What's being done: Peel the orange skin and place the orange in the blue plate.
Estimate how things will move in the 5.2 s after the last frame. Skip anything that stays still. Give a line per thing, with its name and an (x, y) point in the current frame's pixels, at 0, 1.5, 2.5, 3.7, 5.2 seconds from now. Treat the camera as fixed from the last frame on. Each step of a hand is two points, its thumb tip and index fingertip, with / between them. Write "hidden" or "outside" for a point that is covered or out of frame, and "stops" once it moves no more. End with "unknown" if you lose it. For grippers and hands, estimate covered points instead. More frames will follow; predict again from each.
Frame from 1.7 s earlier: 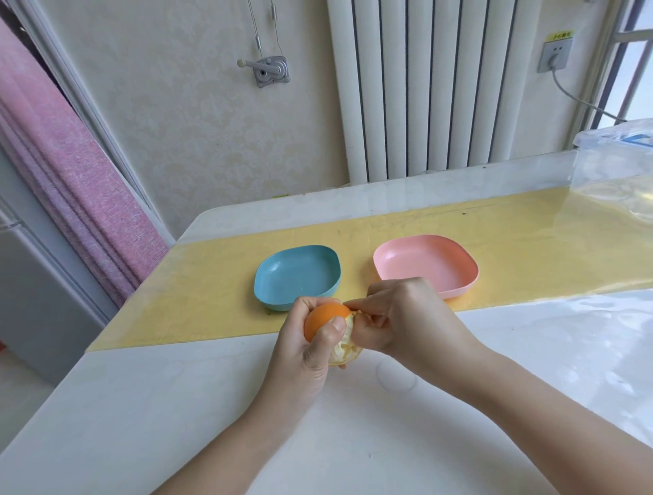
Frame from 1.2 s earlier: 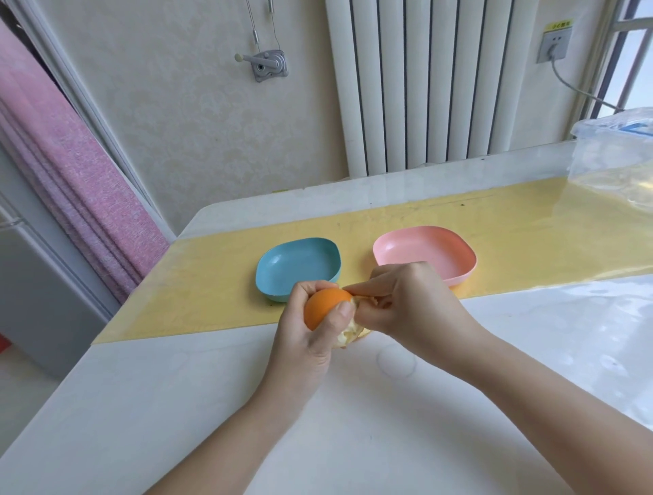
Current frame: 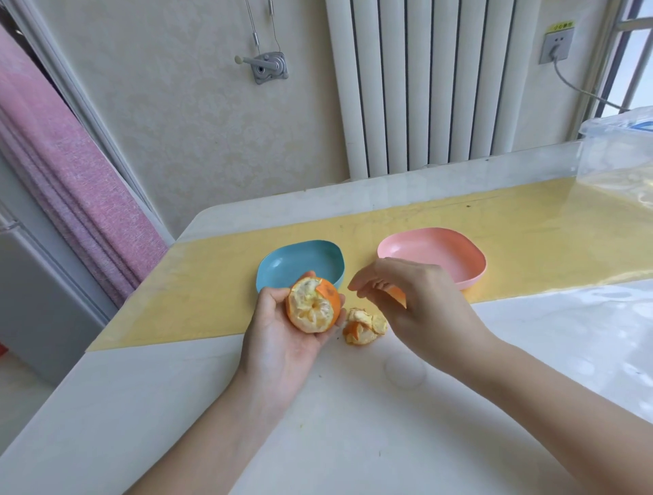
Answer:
orange: (313, 304) (330, 314) (329, 319) (317, 306) (330, 316)
left hand: (298, 284)/(320, 271) (328, 293)/(336, 280) (343, 302)/(335, 289) (310, 275)/(326, 273) (337, 293)/(348, 285)
right hand: (373, 290)/(352, 287) (341, 316)/(328, 283) (353, 316)/(333, 308) (356, 312)/(347, 309) (341, 309)/(319, 281)

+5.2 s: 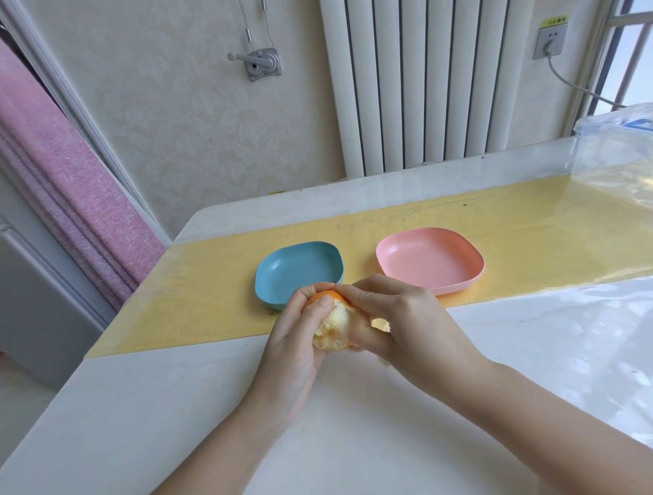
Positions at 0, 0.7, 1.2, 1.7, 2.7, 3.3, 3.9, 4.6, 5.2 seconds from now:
orange: (331, 320) (317, 349) (329, 368) (324, 349) (328, 315) (334, 316) (334, 317) (333, 318) (328, 311)
left hand: (338, 298)/(348, 289) (335, 314)/(352, 337) (346, 326)/(353, 358) (337, 315)/(361, 335) (319, 291)/(358, 290) (331, 292)/(355, 279) (334, 290)/(360, 284) (325, 288)/(356, 286) (316, 282)/(350, 279)
right hand: (342, 314)/(319, 285) (324, 361)/(336, 342) (339, 386)/(344, 362) (344, 344)/(336, 331) (334, 347)/(323, 293) (332, 349)/(348, 308) (332, 341)/(349, 317) (334, 340)/(347, 315) (334, 331)/(340, 300)

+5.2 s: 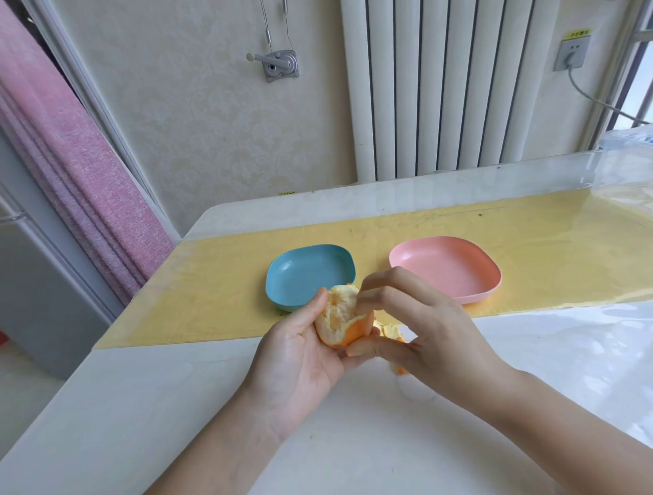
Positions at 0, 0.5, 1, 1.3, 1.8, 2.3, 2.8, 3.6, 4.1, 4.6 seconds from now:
orange: (343, 316) (343, 320) (341, 319) (342, 319) (356, 332) (350, 326) (337, 299) (352, 326) (338, 301) (346, 312)
small orange peel piece: hidden hidden hidden hidden (381, 304) (407, 272) hidden hidden hidden hidden
left hand: (332, 286)/(366, 285) (334, 290)/(362, 288) (333, 287)/(364, 288) (331, 286)/(364, 290) (346, 293)/(382, 303) (340, 293)/(366, 307) (362, 318)/(367, 297) (368, 346)/(393, 326) (362, 323)/(374, 292) (371, 328)/(370, 319)
right hand: (349, 338)/(356, 306) (348, 337)/(368, 333) (345, 336)/(358, 326) (348, 325)/(357, 325) (351, 336)/(376, 323) (417, 259)/(406, 259) (359, 330)/(345, 273) (357, 366)/(379, 324) (353, 332)/(359, 286) (359, 355)/(392, 315)

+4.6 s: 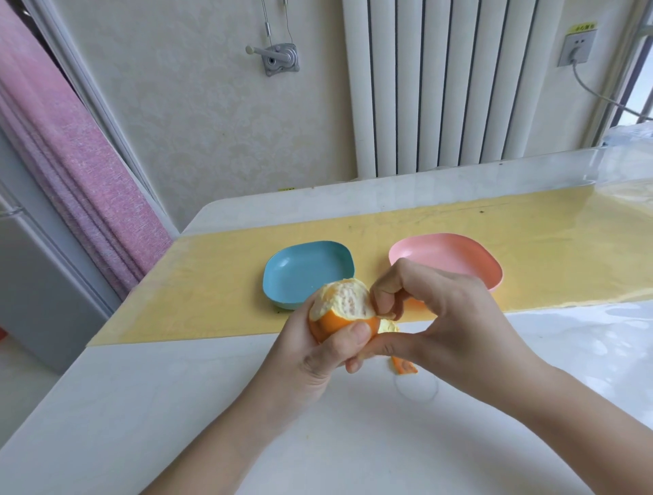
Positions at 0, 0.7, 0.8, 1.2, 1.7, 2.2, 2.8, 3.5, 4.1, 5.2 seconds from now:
orange: (343, 311) (336, 305) (336, 307) (335, 308) (322, 292) (335, 303) (340, 312) (329, 304) (335, 306) (329, 292)
small orange peel piece: hidden (379, 317) (378, 315) (388, 281) hidden hidden hidden hidden hidden hidden
left hand: (368, 328)/(368, 318) (362, 323)/(366, 299) (365, 326)/(366, 303) (334, 304)/(372, 291) (342, 298)/(350, 278) (354, 305)/(361, 295) (370, 321)/(367, 312) (355, 302)/(359, 300) (350, 305)/(367, 310) (328, 275)/(357, 275)
right hand: (356, 355)/(391, 315) (361, 339)/(374, 315) (364, 332)/(374, 317) (367, 291)/(377, 303) (370, 287)/(355, 270) (357, 322)/(384, 307) (351, 336)/(392, 327) (350, 324)/(382, 324) (357, 324)/(390, 341) (348, 327)/(348, 257)

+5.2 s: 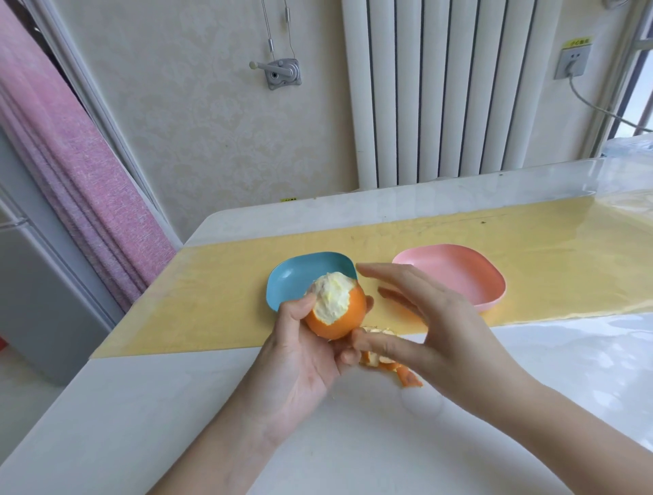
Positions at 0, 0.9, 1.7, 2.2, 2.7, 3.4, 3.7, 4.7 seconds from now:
orange: (334, 305) (357, 339) (357, 339) (349, 331) (345, 326) (338, 324) (330, 319) (342, 331)
left hand: (333, 288)/(361, 287) (371, 322)/(390, 335) (357, 316)/(388, 336) (340, 307)/(377, 310) (338, 291)/(371, 322) (316, 296)/(362, 310) (311, 289)/(353, 298) (344, 300)/(363, 335)
right hand: (353, 340)/(353, 269) (362, 381)/(393, 340) (355, 373)/(381, 338) (349, 368)/(367, 319) (349, 352)/(381, 342) (369, 319)/(367, 319) (389, 294)/(373, 303) (353, 356)/(389, 347)

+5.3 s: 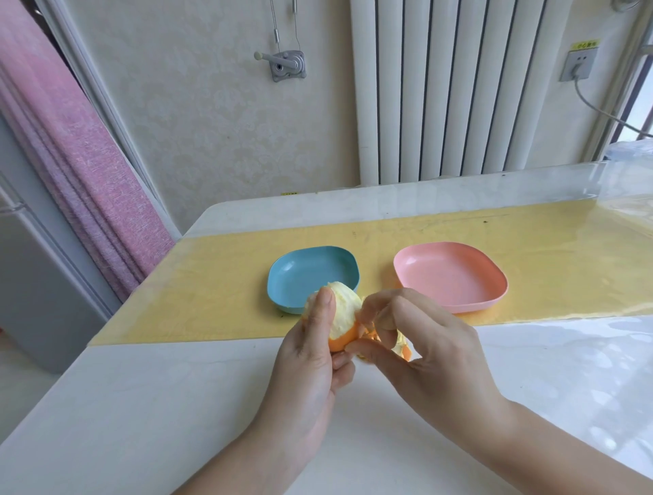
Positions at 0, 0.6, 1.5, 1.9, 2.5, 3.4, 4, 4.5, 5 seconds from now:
orange: (335, 316) (343, 321) (341, 322) (339, 324) (339, 318) (349, 325) (353, 323) (335, 300) (345, 314)
left hand: (330, 289)/(361, 314) (319, 288)/(360, 322) (348, 291)/(378, 296) (351, 296)/(375, 316) (322, 270)/(374, 295) (349, 290)/(387, 319) (348, 307)/(383, 296) (331, 291)/(357, 280) (343, 284)/(376, 303)
right hand: (354, 332)/(392, 336) (357, 332)/(390, 351) (345, 355)/(359, 306) (350, 355)/(392, 341) (344, 338)/(361, 318) (353, 347)/(402, 352) (389, 304)/(428, 301) (378, 298)/(372, 284) (356, 336)/(388, 317)

